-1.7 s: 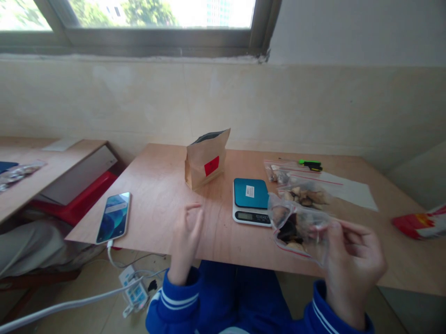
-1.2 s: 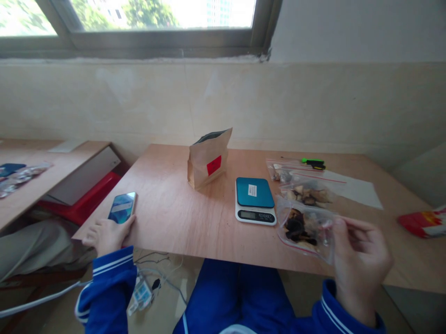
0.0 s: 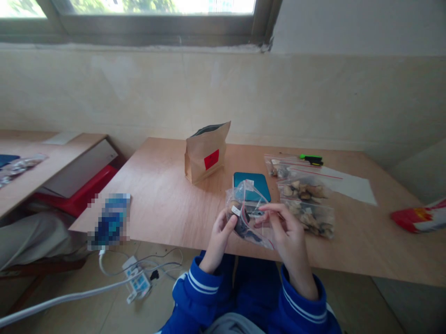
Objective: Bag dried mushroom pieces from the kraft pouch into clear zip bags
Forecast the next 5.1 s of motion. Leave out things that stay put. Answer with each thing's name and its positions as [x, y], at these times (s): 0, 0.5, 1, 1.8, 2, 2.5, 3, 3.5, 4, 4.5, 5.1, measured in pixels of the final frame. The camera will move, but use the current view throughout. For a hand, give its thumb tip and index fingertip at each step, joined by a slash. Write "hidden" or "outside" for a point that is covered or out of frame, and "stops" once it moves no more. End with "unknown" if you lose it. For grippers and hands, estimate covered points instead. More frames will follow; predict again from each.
clear zip bag with red seal: [249, 216] [239, 220] [239, 211] [223, 215] [217, 210] [188, 205] [173, 202] stops
kraft pouch with red label: [207, 153] [207, 153] [207, 153] [207, 153] [207, 153] [207, 153] [207, 153] [220, 154] [217, 173] [214, 175] [212, 156]
dark dried mushroom pieces: hidden hidden hidden [230, 216] [231, 212] [250, 204] [263, 203] [265, 205] [230, 174] [224, 177] hidden
left hand: [235, 214]/[237, 208] [227, 211]/[222, 209] [219, 203]/[225, 198] [204, 202]/[211, 207] [199, 201]/[209, 203] [177, 201]/[181, 202] [184, 174]/[176, 162] [211, 152]/[215, 148] [215, 184]/[222, 184] [213, 191]/[216, 191] [177, 186]/[166, 175]
right hand: [269, 211]/[260, 212] [274, 214]/[267, 214] [239, 213]/[235, 201] [228, 224]/[227, 210] [230, 215]/[232, 203] [253, 202]/[257, 196] [263, 202]/[267, 196] [267, 205]/[268, 192] [235, 172]/[232, 165] [238, 177]/[226, 179] [239, 185]/[225, 177]

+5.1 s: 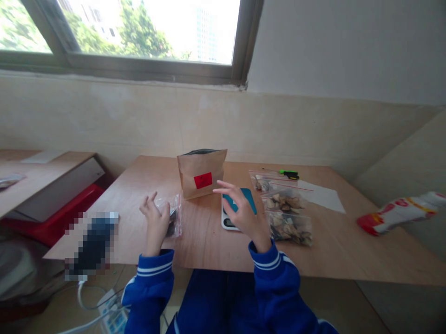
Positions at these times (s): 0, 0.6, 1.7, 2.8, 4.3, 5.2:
clear zip bag with red seal: [171, 218] [178, 217] [197, 212] [191, 213] [198, 216] [195, 214]
left hand: [168, 203]/[158, 192] [170, 219]/[165, 215] [186, 214]/[195, 207] [189, 218]/[192, 210] [194, 220]/[194, 213] [190, 221]/[191, 212]
right hand: [226, 199]/[214, 192] [195, 220]/[189, 214] [216, 194]/[214, 191] [209, 154]/[202, 148] unknown

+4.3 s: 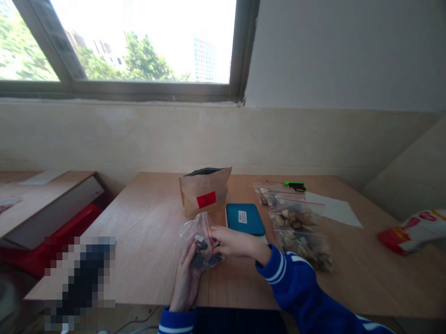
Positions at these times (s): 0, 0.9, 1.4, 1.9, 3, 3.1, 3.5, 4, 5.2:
kraft pouch with red label: [206, 192] [206, 192] [206, 192] [205, 196] [205, 201] [205, 202] [205, 201] [203, 200] [205, 192]
tan and dark dried mushroom pieces: hidden [212, 165] [207, 167] [209, 181] [216, 186] [212, 195] hidden hidden hidden
left hand: [197, 245]/[197, 235] [193, 245]/[193, 233] [193, 245]/[193, 234] [193, 245]/[194, 234] [192, 246]/[193, 235] [192, 246]/[193, 236] [192, 246]/[193, 236] [184, 244]/[191, 234] [188, 243]/[195, 232]

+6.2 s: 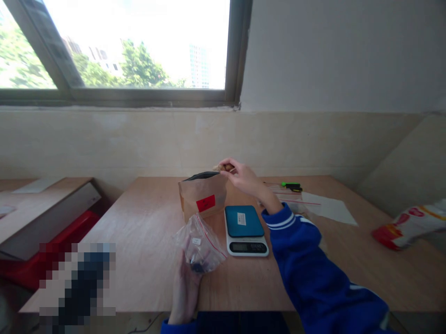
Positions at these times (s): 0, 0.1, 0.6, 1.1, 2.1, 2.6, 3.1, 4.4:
clear zip bag with red seal: [200, 247] [200, 246] [200, 247] [199, 248] [214, 246] [212, 242] [200, 243] [183, 244]
clear zip bag with red seal: [306, 251] [306, 251] [306, 251] [306, 251] [306, 251] [306, 251] hidden [294, 248]
left hand: [184, 248]/[189, 235] [185, 249]/[189, 236] [182, 250]/[186, 237] [184, 251]/[188, 237] [199, 235]/[198, 228] [197, 231]/[198, 224] [186, 232]/[191, 234] [170, 237]/[172, 237]
right hand: [220, 173]/[217, 170] [216, 172]/[211, 170] [220, 194]/[208, 194] [218, 223]/[209, 230] [200, 271]/[188, 264] [201, 266]/[200, 257] [223, 190]/[222, 185] [299, 242]/[302, 227]

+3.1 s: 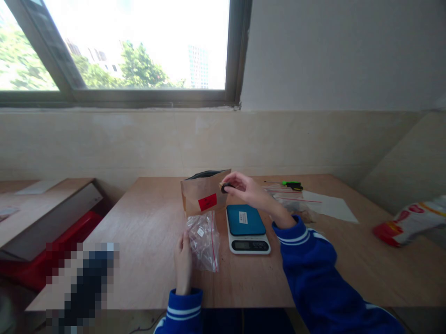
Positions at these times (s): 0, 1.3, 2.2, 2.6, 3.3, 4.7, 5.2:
clear zip bag with red seal: [202, 242] [183, 243] [167, 230] stops
clear zip bag with red seal: hidden [296, 246] [310, 261] [311, 261] [250, 258] [251, 244] [212, 235]
left hand: [189, 231]/[193, 233] [173, 236]/[175, 236] [176, 232]/[173, 225] [249, 259]/[255, 262] [236, 261]/[233, 253] [227, 256]/[227, 267] [205, 233]/[203, 230]
right hand: [225, 189]/[224, 184] [300, 239]/[303, 225] [330, 260]/[326, 254] [331, 262]/[333, 264] [257, 274]/[245, 262] [264, 222]/[263, 228] [225, 217]/[229, 213]

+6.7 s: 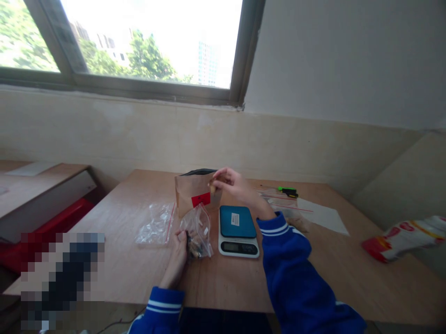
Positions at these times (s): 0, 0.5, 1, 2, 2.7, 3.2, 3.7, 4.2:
tan dried mushroom pieces: [213, 186] [208, 171] hidden hidden hidden hidden hidden hidden
tan and dark dried mushroom pieces: hidden hidden hidden hidden [214, 195] [211, 165] [208, 172] hidden
right hand: [213, 182]/[214, 178] [203, 173]/[199, 173] [195, 190]/[202, 192] [199, 248]/[192, 241] [216, 199]/[215, 191] [207, 168]/[213, 168] [210, 175]/[203, 176] [202, 178]/[202, 179]

